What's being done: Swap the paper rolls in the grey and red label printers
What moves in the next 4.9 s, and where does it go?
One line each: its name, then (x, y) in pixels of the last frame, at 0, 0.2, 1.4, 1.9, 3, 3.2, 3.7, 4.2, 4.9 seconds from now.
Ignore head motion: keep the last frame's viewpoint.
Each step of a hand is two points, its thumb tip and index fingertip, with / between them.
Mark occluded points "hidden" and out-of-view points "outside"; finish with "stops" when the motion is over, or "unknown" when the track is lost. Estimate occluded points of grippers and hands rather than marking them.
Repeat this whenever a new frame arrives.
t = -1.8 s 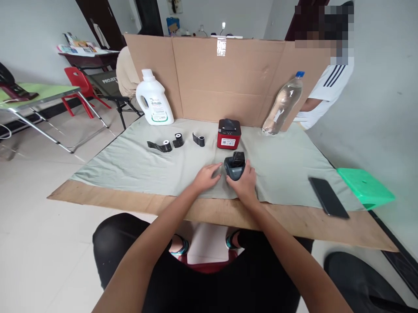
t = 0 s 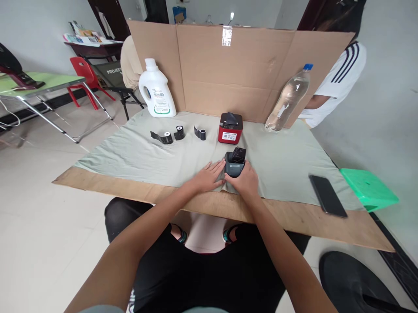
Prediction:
left hand: (225, 181)/(227, 163) (223, 184)/(226, 168) (212, 166)/(213, 157) (218, 159)/(220, 159) (217, 164)/(223, 165) (217, 164)/(223, 164) (217, 163)/(223, 164) (224, 160)/(225, 161) (223, 165)/(221, 167)
right hand: (227, 173)/(242, 161) (228, 173)/(243, 161) (225, 185)/(246, 163) (231, 200)/(239, 177) (230, 182)/(243, 163) stops

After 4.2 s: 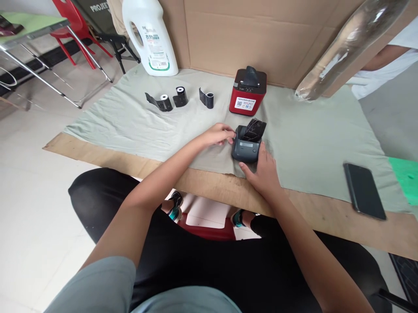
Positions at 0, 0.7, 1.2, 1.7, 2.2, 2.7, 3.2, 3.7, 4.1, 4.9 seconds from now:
left hand: (236, 136)/(236, 138) (233, 142)/(231, 144) (234, 141)/(230, 142) (233, 141)/(232, 143) (234, 141)/(230, 142) (235, 143)/(230, 143) (239, 130)/(240, 125) (242, 114)/(237, 124) (247, 122)/(245, 137) (252, 136)/(251, 139)

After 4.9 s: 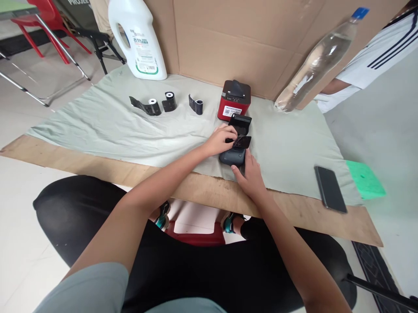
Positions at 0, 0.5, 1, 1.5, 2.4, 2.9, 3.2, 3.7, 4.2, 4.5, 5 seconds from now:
grey label printer: (234, 151) (236, 149) (234, 147) (222, 143) (213, 140) stops
black paper roll with glossy tail: (239, 141) (243, 137) (217, 106) (195, 106) (191, 96) (192, 98) (194, 97) (195, 98) (196, 92) (199, 91) (180, 109)
left hand: (239, 142)/(238, 145) (228, 142)/(234, 138) (221, 110)/(216, 104) (201, 110)/(195, 104) (178, 85)/(185, 104) (185, 91)/(189, 103) (193, 101)/(193, 93) (191, 97)/(193, 96) (192, 96)/(192, 94) (196, 107)/(195, 105) (205, 138)/(204, 125)
right hand: (232, 165)/(243, 147) (234, 165)/(245, 145) (235, 165)/(244, 145) (235, 143)/(231, 142) (191, 99)/(189, 91) (194, 100)/(189, 91) (195, 100)/(192, 90) (194, 103)/(196, 93) (195, 97)/(197, 88) (199, 89)/(200, 86) (179, 108)/(178, 106)

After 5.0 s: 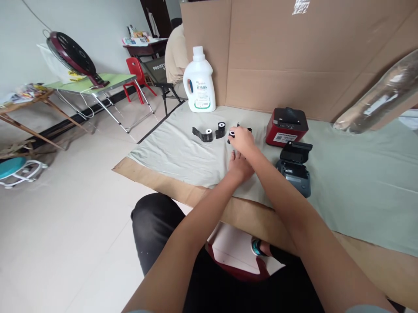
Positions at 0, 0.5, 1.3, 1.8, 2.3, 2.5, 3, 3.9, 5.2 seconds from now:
grey label printer: (295, 173) (295, 173) (295, 173) (295, 173) (295, 173) (295, 173) (308, 182) (296, 179) (343, 147)
small black paper roll: (246, 134) (246, 134) (301, 155) (296, 161) (295, 165) (296, 166) (297, 172) hidden hidden
left hand: (254, 164)/(251, 151) (258, 163)/(251, 152) (258, 164)/(251, 153) (257, 164)/(251, 153) (257, 164)/(250, 153) (263, 164)/(260, 150) (284, 181)/(289, 178) (270, 173)/(282, 161) (274, 132)/(276, 124)
right hand: (230, 137)/(229, 135) (248, 116)/(248, 112) (302, 161)/(300, 155) (296, 169)/(295, 165) (296, 168)/(301, 171) (297, 170)/(297, 171) (311, 155)/(305, 144) (307, 171)/(307, 162) (293, 140)/(309, 124)

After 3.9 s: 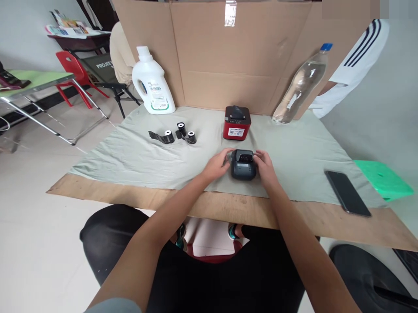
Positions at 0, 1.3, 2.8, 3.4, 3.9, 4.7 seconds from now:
grey label printer: (244, 164) (277, 134) stops
red label printer: (236, 123) (236, 123) (243, 162) stops
left hand: (226, 163)/(234, 151) (225, 127)/(226, 120) (225, 178)/(227, 154) (223, 175)/(232, 162) (223, 163)/(227, 165) (241, 156)/(240, 158)
right hand: (252, 156)/(254, 149) (242, 133)/(253, 118) (244, 175)/(260, 154) (252, 171)/(261, 146) (249, 174)/(255, 151) (249, 176)/(259, 152)

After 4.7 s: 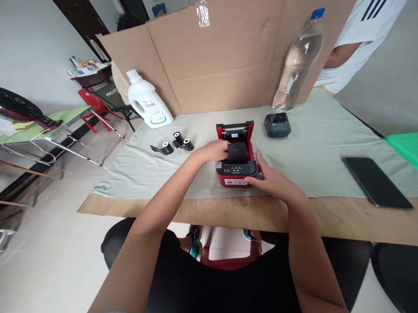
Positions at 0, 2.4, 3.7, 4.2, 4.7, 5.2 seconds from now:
red label printer: (236, 163) (236, 160) (237, 159) (229, 161) (228, 161) (222, 165)
black paper roll with matte tail: (236, 152) (160, 157) (166, 157) (161, 163) stops
left hand: (235, 156)/(234, 159) (160, 158)/(158, 156) (177, 161)/(165, 157) (162, 152)/(145, 149) (158, 167)/(141, 161) (190, 188)/(187, 182)
right hand: (244, 177)/(255, 149) (243, 176)/(245, 153) (246, 175)/(254, 146) (224, 141)/(224, 127) (227, 138)/(230, 126) (227, 164)/(230, 162)

